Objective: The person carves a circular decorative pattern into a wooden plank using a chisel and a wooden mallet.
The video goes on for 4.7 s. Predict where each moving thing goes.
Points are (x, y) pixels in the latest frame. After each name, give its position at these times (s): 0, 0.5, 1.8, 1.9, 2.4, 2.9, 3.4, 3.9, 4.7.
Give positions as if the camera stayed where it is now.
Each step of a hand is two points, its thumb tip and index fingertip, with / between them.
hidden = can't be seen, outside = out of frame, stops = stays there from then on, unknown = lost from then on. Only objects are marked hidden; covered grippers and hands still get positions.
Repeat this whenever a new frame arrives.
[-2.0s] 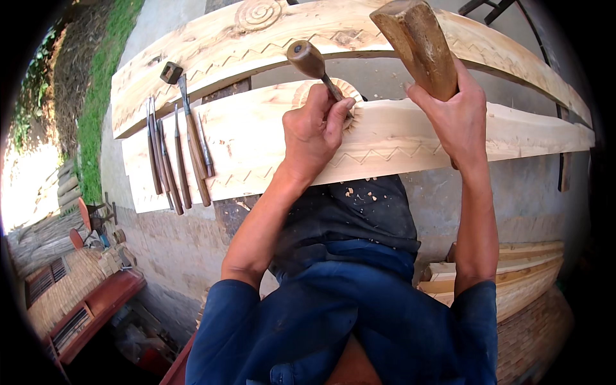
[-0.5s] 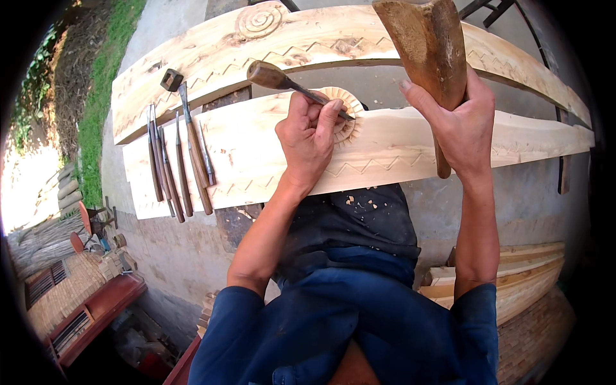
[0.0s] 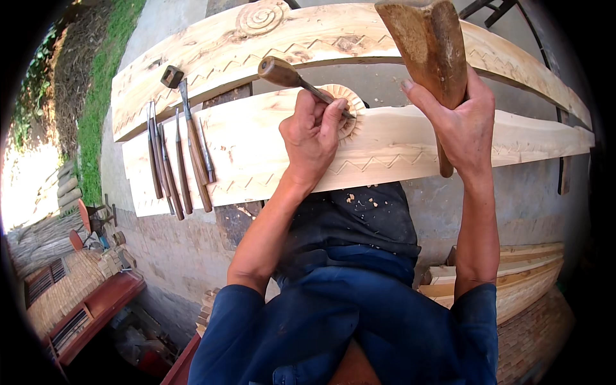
wooden mallet: (434, 67) (432, 37) (426, 52) (419, 57) (417, 59) (415, 58) (411, 58) (424, 38) (381, 28)
chisel with bulbous wooden handle: (306, 87) (315, 84) (285, 96) (291, 91) (298, 87) (298, 85) (299, 85) (318, 87) (328, 88)
left hand: (336, 100)/(329, 94) (344, 103)/(332, 105) (319, 97)/(311, 94) (326, 98)/(319, 94) (333, 97)/(327, 94) (332, 97)/(327, 94) (332, 96)/(328, 93) (341, 100)/(335, 93) (349, 101)/(340, 99)
right hand: (409, 86)/(422, 58) (406, 57)/(419, 22) (406, 74)/(425, 34) (404, 80)/(422, 39) (405, 85)/(421, 42) (403, 84)/(419, 42) (399, 83)/(416, 38) (401, 48)/outside (401, 22)/outside

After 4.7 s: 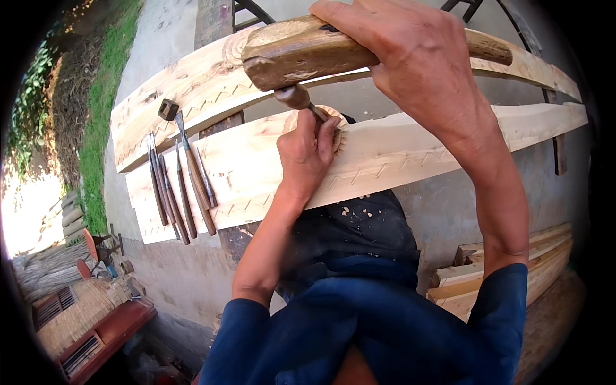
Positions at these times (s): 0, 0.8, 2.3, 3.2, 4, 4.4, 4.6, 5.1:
wooden mallet: (346, 48) (400, 75) (341, 11) (362, 64) (351, 63) (290, 5) (290, 58) (309, 34)
chisel with bulbous wooden handle: (312, 108) (279, 110) (301, 105) (275, 111) (284, 110) (285, 109) (290, 108) (298, 111)
left hand: (333, 118)/(324, 117) (312, 113)/(306, 110) (326, 114)/(318, 116) (309, 111)/(304, 109) (318, 112)/(312, 111) (319, 111)/(312, 111) (322, 110)/(312, 113) (324, 114)/(314, 118)
right hand: (365, 39)/(330, 4) (375, 88)/(383, 69) (310, 21)/outside (365, 76)/(349, 27) (352, 78)/(331, 26) (293, 17)/outside (285, 31)/(285, 16) (321, 24)/outside

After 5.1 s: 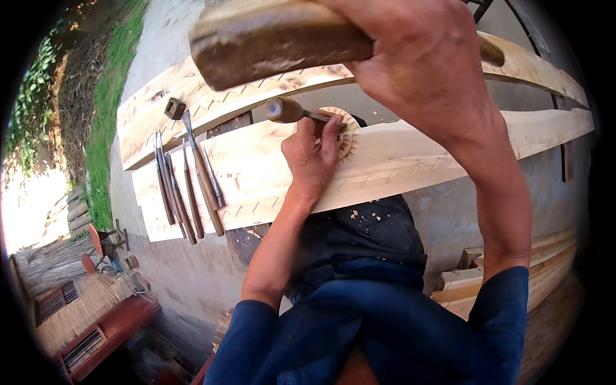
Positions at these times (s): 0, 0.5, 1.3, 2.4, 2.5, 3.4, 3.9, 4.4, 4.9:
wooden mallet: (322, 40) (380, 48) (366, 52) (301, 70) (322, 77) (375, 45) (386, 71) (378, 72) (349, 59)
chisel with bulbous wooden handle: (308, 115) (281, 111) (286, 109) (300, 113) (302, 113) (260, 136) (278, 119) (281, 117) (288, 114)
left hand: (335, 118)/(325, 122) (315, 109)/(309, 107) (320, 110)/(314, 105) (331, 114)/(322, 116) (331, 114)/(322, 116) (293, 123)/(286, 122) (310, 114)/(304, 113) (312, 113)/(307, 112) (321, 112)/(314, 115)
right hand: (334, 30)/outside (362, 73)/(364, 12) (350, 79)/(345, 10) (303, 44)/outside (304, 48)/outside (369, 70)/(359, 14) (382, 94)/(387, 41) (369, 93)/(376, 46) (354, 76)/(343, 21)

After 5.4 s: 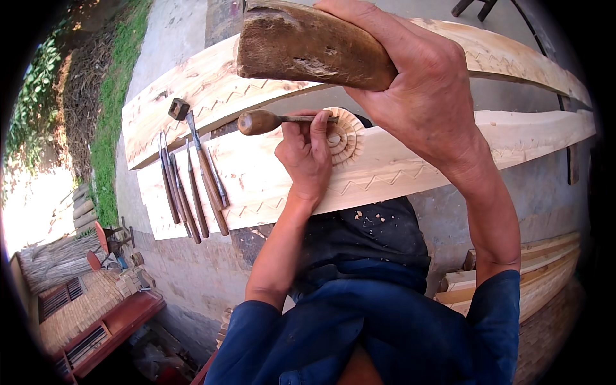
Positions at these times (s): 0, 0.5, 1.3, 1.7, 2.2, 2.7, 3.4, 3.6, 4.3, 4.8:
wooden mallet: (337, 50) (334, 57) (321, 68) (341, 12) (360, 64) (350, 77) (338, 77) (337, 77) (277, 37) (314, 75)
chisel with bulbous wooden handle: (288, 119) (289, 116) (303, 113) (313, 109) (274, 129) (279, 121) (281, 119) (281, 119) (285, 115) (296, 114)
left hand: (320, 113)/(313, 114) (322, 112)/(316, 114) (332, 112)/(322, 116) (337, 111)/(326, 114) (303, 118)/(299, 119) (310, 111)/(307, 111) (312, 113)/(309, 111) (312, 113)/(309, 111) (319, 113)/(311, 115) (323, 112)/(313, 117)
right hand: (341, 72)/(326, 1) (337, 79)/(326, 5) (317, 42)/(280, 9) (334, 38)/outside (373, 71)/(348, 15) (365, 83)/(339, 32) (354, 81)/(326, 31) (351, 80)/(322, 30) (300, 54)/outside (327, 52)/(280, 27)

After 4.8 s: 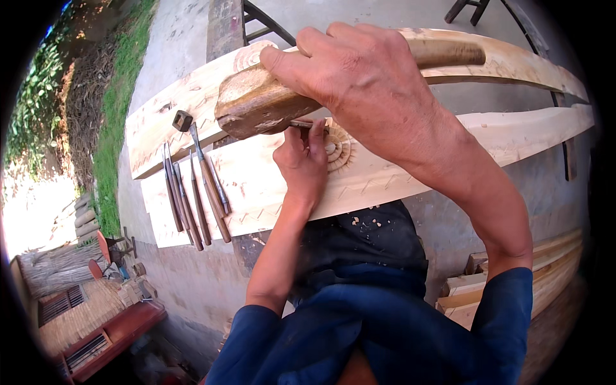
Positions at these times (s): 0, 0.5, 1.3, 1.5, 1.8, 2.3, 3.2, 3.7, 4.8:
wooden mallet: (308, 87) (342, 64) (393, 89) (390, 88) (389, 88) (316, 40) (312, 73) (323, 87) (411, 124)
chisel with bulbous wooden handle: (294, 124) (278, 158) (273, 134) (273, 133) (274, 133) (283, 126) (292, 126) (304, 123) (152, 131)
left hand: (320, 121)/(310, 127) (310, 135)/(303, 132) (302, 124)/(301, 124) (302, 123)/(301, 124) (304, 123)/(302, 125) (311, 122)/(306, 125) (316, 124)/(311, 128) (321, 124)/(313, 127) (163, 122)/(164, 125)
right hand: (319, 65)/(276, 43) (353, 75)/(338, 37) (370, 108)/(380, 79) (368, 108)/(378, 78) (365, 108)/(376, 80) (317, 47)/outside (305, 60)/(296, 48) (337, 69)/(295, 31) (395, 123)/(401, 122)

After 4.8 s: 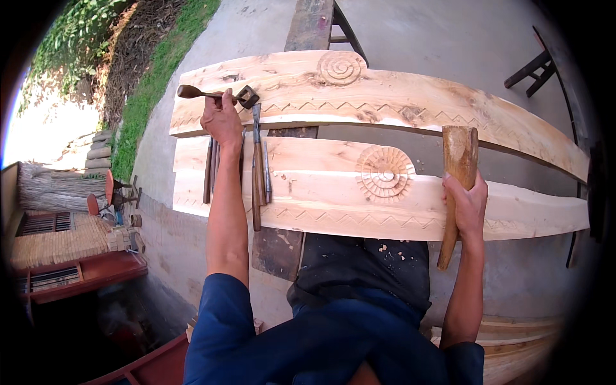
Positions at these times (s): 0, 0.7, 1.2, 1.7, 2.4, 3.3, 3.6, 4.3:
chisel with bulbous wooden handle: (212, 95) (348, 125) (359, 127) (365, 129) (376, 138) (346, 132) (343, 129) (362, 133)
left hand: (226, 91)/(225, 95) (368, 139)/(365, 136) (375, 141)/(372, 139) (383, 144)/(376, 142) (385, 151)/(377, 149) (368, 142)/(365, 139) (366, 139)/(362, 136) (379, 146)/(372, 145)

